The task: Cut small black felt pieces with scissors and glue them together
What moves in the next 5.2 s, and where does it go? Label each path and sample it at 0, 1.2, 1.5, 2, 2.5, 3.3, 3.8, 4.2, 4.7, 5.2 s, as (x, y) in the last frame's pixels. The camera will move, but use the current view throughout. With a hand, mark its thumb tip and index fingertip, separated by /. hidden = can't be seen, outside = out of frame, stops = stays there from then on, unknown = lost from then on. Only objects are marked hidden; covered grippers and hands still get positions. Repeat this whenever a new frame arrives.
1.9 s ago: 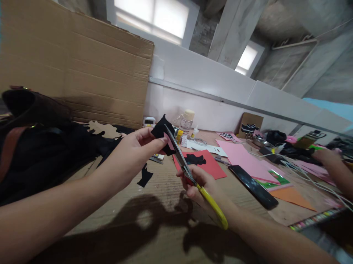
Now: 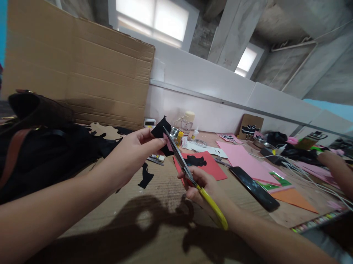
yellow and red handled scissors: (192, 179) (192, 179) (192, 180) (192, 181) (193, 181) (195, 166) (195, 159) (195, 154) (200, 91) (207, 89)
black felt piece with pink template: (163, 136) (165, 139) (167, 142) (168, 145) (168, 145) (167, 143) (173, 173) (170, 168) (182, 103) (187, 97)
left hand: (170, 139)/(170, 141) (171, 139)/(169, 144) (172, 144)/(172, 153) (175, 148)/(171, 156) (173, 149)/(172, 156) (171, 146)/(167, 154) (173, 171)/(170, 171) (171, 165)/(167, 163) (191, 105)/(186, 103) (189, 99)/(184, 106)
right hand: (179, 195)/(179, 179) (183, 190)/(177, 180) (183, 191)/(177, 179) (181, 191)/(177, 178) (181, 194)/(177, 179) (187, 166)/(184, 165) unknown

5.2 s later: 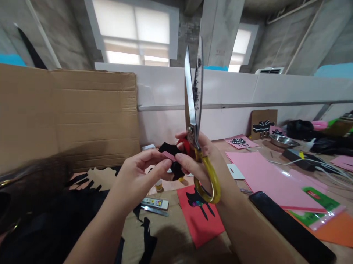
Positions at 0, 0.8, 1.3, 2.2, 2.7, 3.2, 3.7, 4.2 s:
yellow and red handled scissors: (195, 141) (186, 162) (166, 185) (172, 180) stops
black felt piece with pink template: (171, 156) (148, 146) (123, 137) (140, 144) (139, 144) stops
left hand: (174, 160)/(171, 162) (151, 145)/(149, 150) (123, 135)/(126, 138) (142, 147)/(141, 149) stops
right hand: (174, 158)/(176, 138) (187, 176)/(169, 166) (160, 194)/(151, 191) (163, 192)/(160, 188) (163, 193)/(158, 184) (161, 197)/(157, 185) (164, 196)/(158, 184) (161, 197)/(160, 187)

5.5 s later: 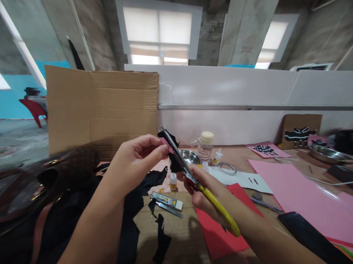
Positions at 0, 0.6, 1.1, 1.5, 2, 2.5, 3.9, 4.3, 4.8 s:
left hand: (171, 148)/(169, 150) (174, 149)/(170, 153) (175, 147)/(169, 152) (175, 146)/(170, 153) (174, 148)/(168, 154) (174, 149)/(168, 153) (164, 142)/(166, 150) (166, 144)/(167, 151) (167, 145)/(166, 151)
right hand: (182, 202)/(178, 180) (187, 200)/(177, 178) (185, 200)/(176, 173) (183, 197)/(178, 177) (182, 194)/(180, 180) (180, 193)/(181, 182) (185, 194)/(181, 182) (190, 199)/(181, 183) (183, 200)/(181, 179)

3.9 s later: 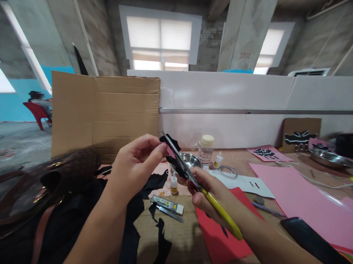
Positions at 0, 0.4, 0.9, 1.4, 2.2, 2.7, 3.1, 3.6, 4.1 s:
left hand: (166, 146)/(167, 153) (167, 147)/(168, 154) (169, 148)/(168, 154) stops
right hand: (186, 196)/(182, 185) (191, 202)/(182, 186) (184, 202)/(181, 182) (185, 201)/(181, 185) (187, 202)/(181, 183) (186, 199)/(183, 187) (184, 197)/(189, 188) (185, 198)/(188, 189) (191, 198)/(183, 187)

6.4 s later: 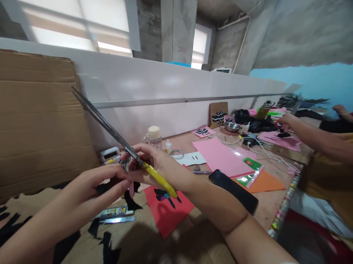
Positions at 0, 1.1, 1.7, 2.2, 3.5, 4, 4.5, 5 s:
yellow and red handled scissors: (139, 159) (146, 160) (127, 182) (129, 179) stops
black felt piece with pink template: (131, 191) (100, 159) (36, 155) (79, 162) (85, 166) stops
left hand: (132, 183)/(132, 183) (97, 155)/(92, 158) (31, 147)/(30, 150) (78, 155)/(77, 161) (89, 159)/(78, 164) (90, 159)/(80, 163) (90, 158)/(80, 162) (90, 157)/(77, 161)
right hand: (116, 191)/(124, 159) (116, 180)/(124, 160) (98, 206)/(106, 197) (99, 204)/(110, 188) (94, 199)/(107, 182) (91, 202)/(110, 185) stops

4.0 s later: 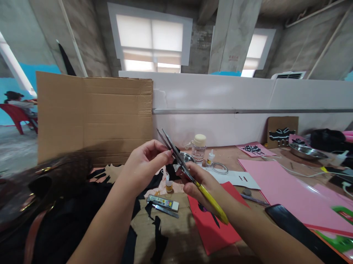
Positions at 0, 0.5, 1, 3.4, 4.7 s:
yellow and red handled scissors: (191, 177) (191, 177) (191, 177) (198, 230) (198, 230)
left hand: (176, 154)/(166, 155) (176, 153)/(166, 154) (176, 152)/(166, 153) outside outside
right hand: (179, 187)/(177, 178) (178, 187)/(176, 176) (179, 186)/(178, 178) outside (177, 210)/(176, 201)

